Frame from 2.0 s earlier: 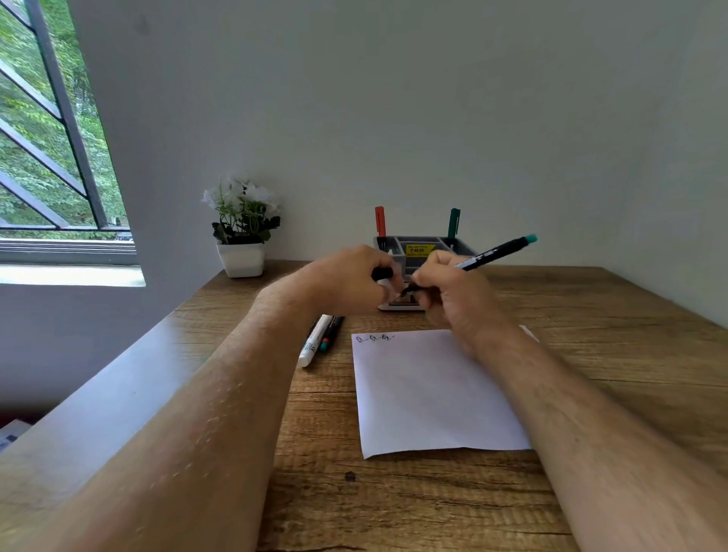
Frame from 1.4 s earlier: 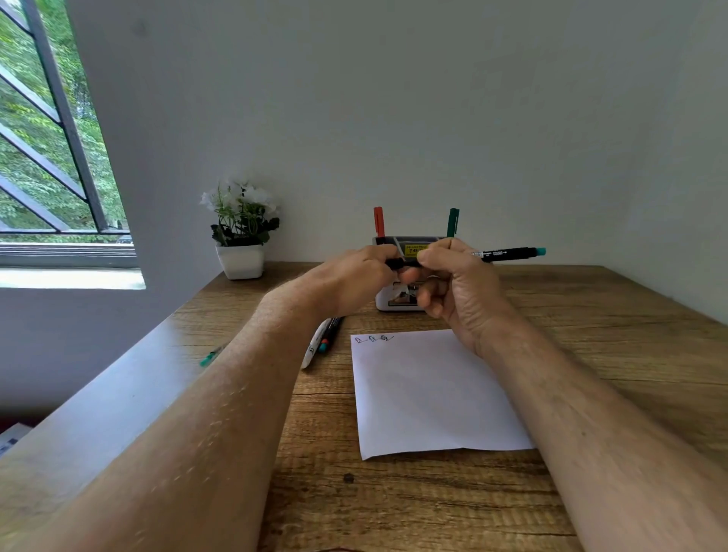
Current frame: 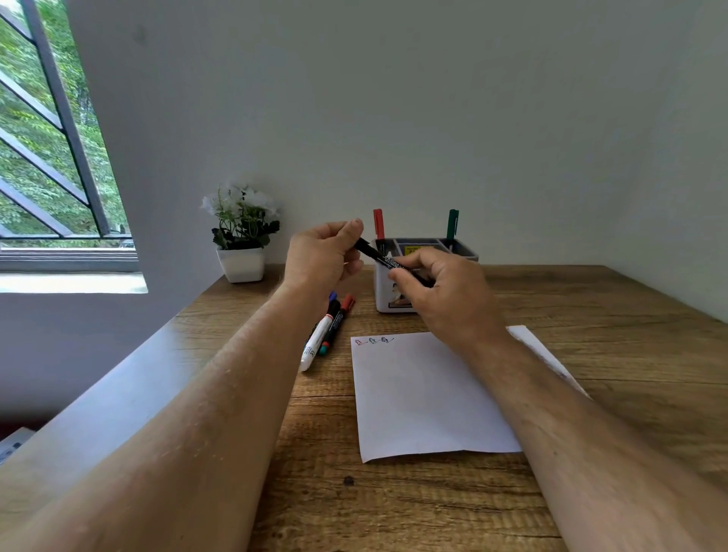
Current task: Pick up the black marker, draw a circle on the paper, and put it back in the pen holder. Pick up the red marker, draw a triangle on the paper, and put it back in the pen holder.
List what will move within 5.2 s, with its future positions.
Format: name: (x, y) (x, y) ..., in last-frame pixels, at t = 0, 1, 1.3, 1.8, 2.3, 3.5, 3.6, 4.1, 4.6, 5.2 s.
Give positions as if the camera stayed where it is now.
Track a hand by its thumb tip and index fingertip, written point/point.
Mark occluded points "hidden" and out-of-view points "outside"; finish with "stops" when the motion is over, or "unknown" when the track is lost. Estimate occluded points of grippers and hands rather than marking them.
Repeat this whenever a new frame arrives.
thin black marker: (398, 266) (396, 255) (386, 230) (383, 218) (379, 231) (389, 243) stops
thin black marker cap: (364, 247) (367, 227) (354, 200) (368, 191) (377, 202) (386, 226) stops
red marker with black barrel: (337, 324) (337, 324) (337, 324) hidden hidden hidden hidden (349, 322) (405, 255) (421, 252)
red marker cap: (347, 303) (347, 303) (347, 303) hidden hidden hidden hidden (366, 289) (396, 209) (398, 229)
left hand: (358, 223)/(359, 231) (390, 245)/(372, 209) (379, 219)/(347, 192) (385, 207)/(359, 195) (384, 230)/(385, 218) (345, 294)/(328, 282) (344, 295)/(328, 285) (362, 283)/(340, 281) (408, 227)/(403, 237) (393, 216)/(389, 208)
right hand: (395, 268)/(392, 261) (398, 260)/(391, 266) (424, 239)/(418, 250) (421, 241)/(420, 261) (410, 244)/(411, 276) (401, 257)/(406, 285) (399, 258)/(404, 286) (400, 259)/(405, 288) (391, 253)/(400, 231) (408, 245)/(399, 243)

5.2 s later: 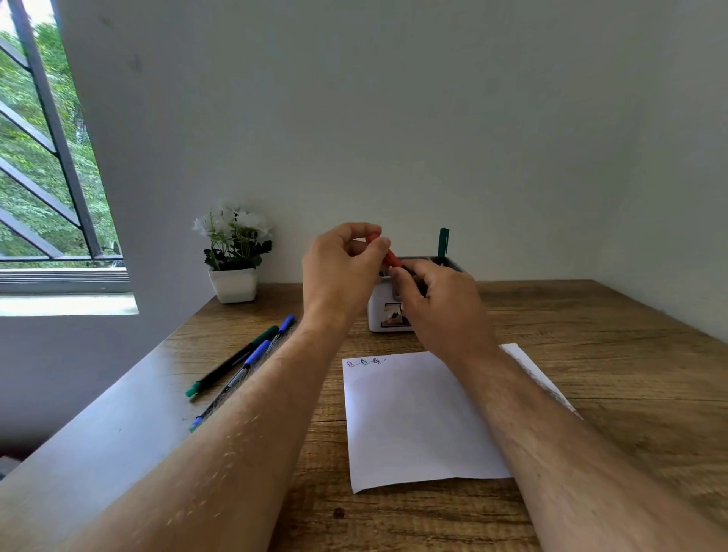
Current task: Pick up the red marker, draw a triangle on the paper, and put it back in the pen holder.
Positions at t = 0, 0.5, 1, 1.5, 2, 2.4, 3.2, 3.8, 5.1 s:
red marker with black barrel: (408, 274) (418, 275) (432, 269) (428, 274) (432, 310) (427, 316) (426, 316) (425, 315) (459, 279)
red marker cap: (386, 252) (390, 253) (376, 241) (372, 284) (368, 327) (370, 326) (369, 326) (370, 327) (384, 289)
left hand: (382, 237)/(378, 229) (386, 235)/(386, 240) (360, 238)/(359, 239) (366, 290)/(377, 283) (375, 381)/(374, 359) (373, 376)/(377, 359) (372, 377)/(376, 358) (373, 376)/(374, 355) (378, 303)/(384, 291)
right hand: (398, 265)/(389, 263) (401, 259)/(395, 273) (412, 250)/(412, 286) (434, 261)/(414, 241) (383, 316)/(382, 339) (386, 346)/(398, 351) (384, 343)/(399, 349) (382, 342)/(399, 351) (412, 275)/(424, 277)

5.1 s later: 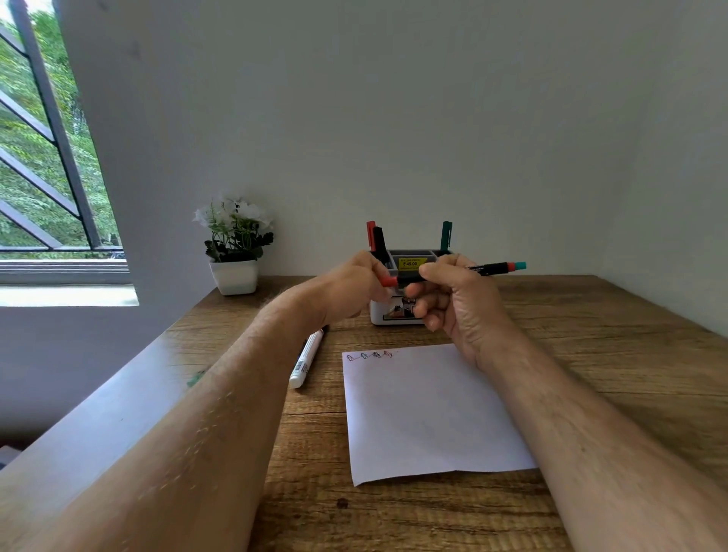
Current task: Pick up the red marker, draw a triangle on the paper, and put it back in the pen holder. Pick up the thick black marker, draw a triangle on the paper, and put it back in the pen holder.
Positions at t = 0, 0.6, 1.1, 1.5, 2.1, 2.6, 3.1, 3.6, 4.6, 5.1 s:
red marker with black barrel: (464, 272) (438, 261) (403, 279) (395, 282) (396, 239) (441, 219) (452, 244) (440, 249) stops
red marker cap: (388, 281) (383, 250) (361, 252) (359, 257) (354, 206) (427, 184) (449, 230) (438, 241) stops
thick black marker with white barrel: (309, 353) (309, 353) (309, 353) (309, 353) hidden hidden hidden hidden (342, 321) (361, 284)
thick black marker cap: (325, 323) (325, 323) (325, 323) (325, 323) hidden hidden hidden hidden (343, 316) (369, 242)
left hand: (381, 295)/(387, 283) (381, 254)/(389, 244) (357, 227)/(349, 234) (354, 239)/(345, 239) (384, 221)/(350, 190) (447, 204)/(429, 170) (449, 243)/(441, 210) (373, 288)/(350, 273) (337, 322)/(320, 307) (377, 260)/(355, 269)
right hand: (416, 267)/(428, 270) (459, 252)/(425, 250) (398, 284)/(402, 280) (389, 280)/(394, 285) (463, 256)/(446, 256) (489, 254)/(473, 263) (471, 255)/(455, 262) (451, 258)/(435, 274) (428, 266)/(417, 284) (413, 269)/(402, 277)

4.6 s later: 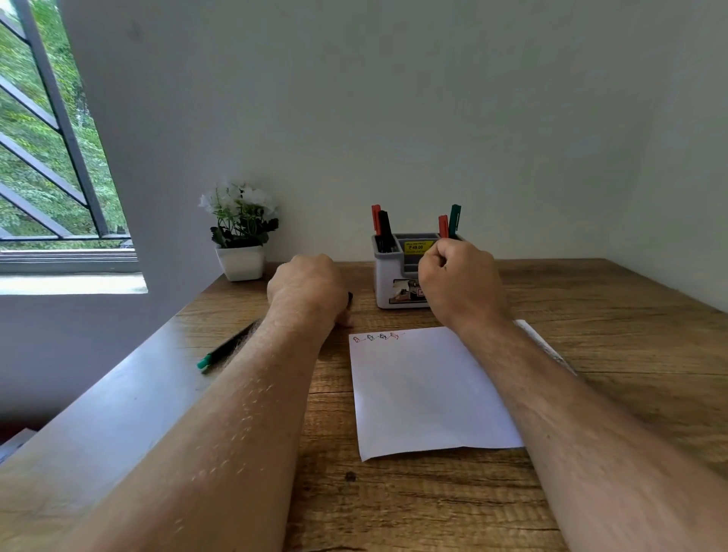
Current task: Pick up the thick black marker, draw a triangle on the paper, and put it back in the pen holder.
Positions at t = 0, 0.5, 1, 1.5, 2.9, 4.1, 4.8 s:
thick black marker with white barrel: (348, 303) (367, 265) (399, 240) (410, 246) (429, 227) (448, 296) (443, 297)
thick black marker cap: (349, 299) (375, 224) (390, 190) (394, 215) (366, 201) hidden hidden
left hand: (343, 306)/(326, 291) (383, 243)/(361, 252) (394, 213)/(400, 228) (391, 212)/(394, 198) (363, 209)/(379, 187) (392, 350)/(399, 334) (394, 352)/(398, 324)
right hand: (435, 248)/(423, 267) (419, 251)/(407, 260) (385, 265)/(397, 211) (403, 230)/(401, 227) (429, 222)/(430, 199) (410, 318)/(412, 321) (398, 319)/(420, 328)

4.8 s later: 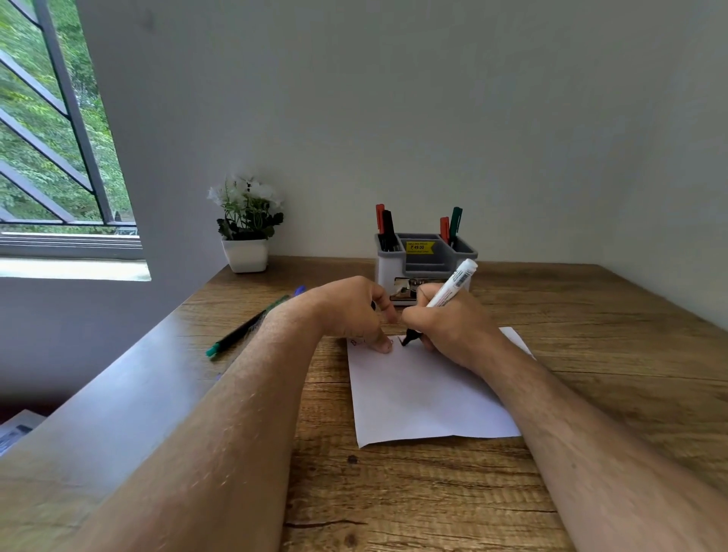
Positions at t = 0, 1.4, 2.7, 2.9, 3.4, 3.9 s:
thick black marker with white barrel: (442, 297) (473, 269) (412, 257) (406, 268) (409, 270) (401, 250)
thick black marker cap: hidden (372, 287) (377, 240) (375, 246) (380, 245) (374, 217)
left hand: (393, 346)/(398, 321) (371, 282)/(388, 282) (366, 230)/(379, 226) (370, 232)/(367, 235) (374, 231)/(369, 235) (393, 233)/(366, 203)
right hand: (399, 316)/(419, 325) (421, 274)/(432, 280) (419, 262)/(422, 260) (401, 276)/(412, 276) (404, 269)/(414, 274) (438, 247)/(430, 264)

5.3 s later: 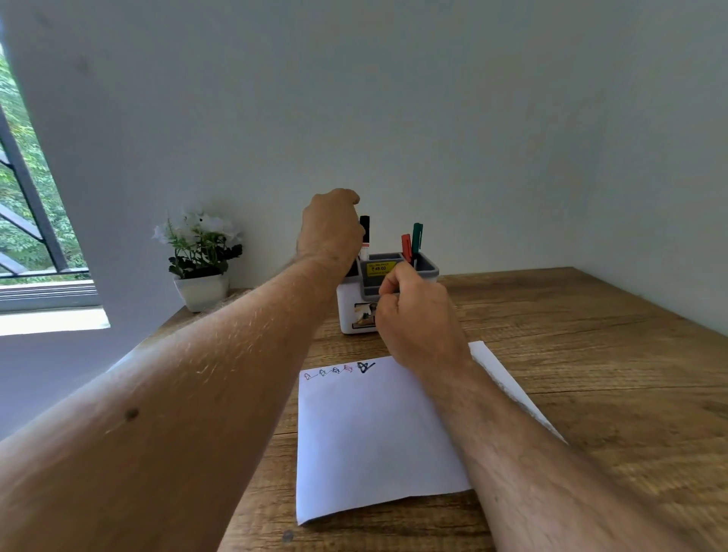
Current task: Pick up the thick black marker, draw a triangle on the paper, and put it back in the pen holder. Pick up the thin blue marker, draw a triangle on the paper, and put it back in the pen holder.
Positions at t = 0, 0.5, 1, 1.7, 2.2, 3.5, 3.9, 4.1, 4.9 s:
thin blue marker: hidden (277, 348) (293, 334) (313, 316) (350, 275) (375, 285) (384, 257) (387, 257) (416, 319)
blue marker cap: hidden (286, 327) (298, 320) (314, 311) (334, 222) (344, 269) (327, 234) (324, 232) (340, 332)
left hand: (357, 224)/(354, 196) (311, 286)/(295, 276) (278, 318)/(269, 309) (308, 317)/(299, 312) (355, 250)/(344, 241) (339, 243)/(342, 258) (321, 246)/(322, 241) (321, 250)/(335, 228) (362, 385)/(362, 363)
right hand: (393, 281)/(382, 289) (395, 289)/(381, 298) (385, 292)/(374, 302) (382, 297)/(372, 306) (336, 285)/(351, 255) (353, 272)/(360, 285) (386, 250)/(385, 287) (388, 250)/(379, 273) (380, 310)/(373, 325)

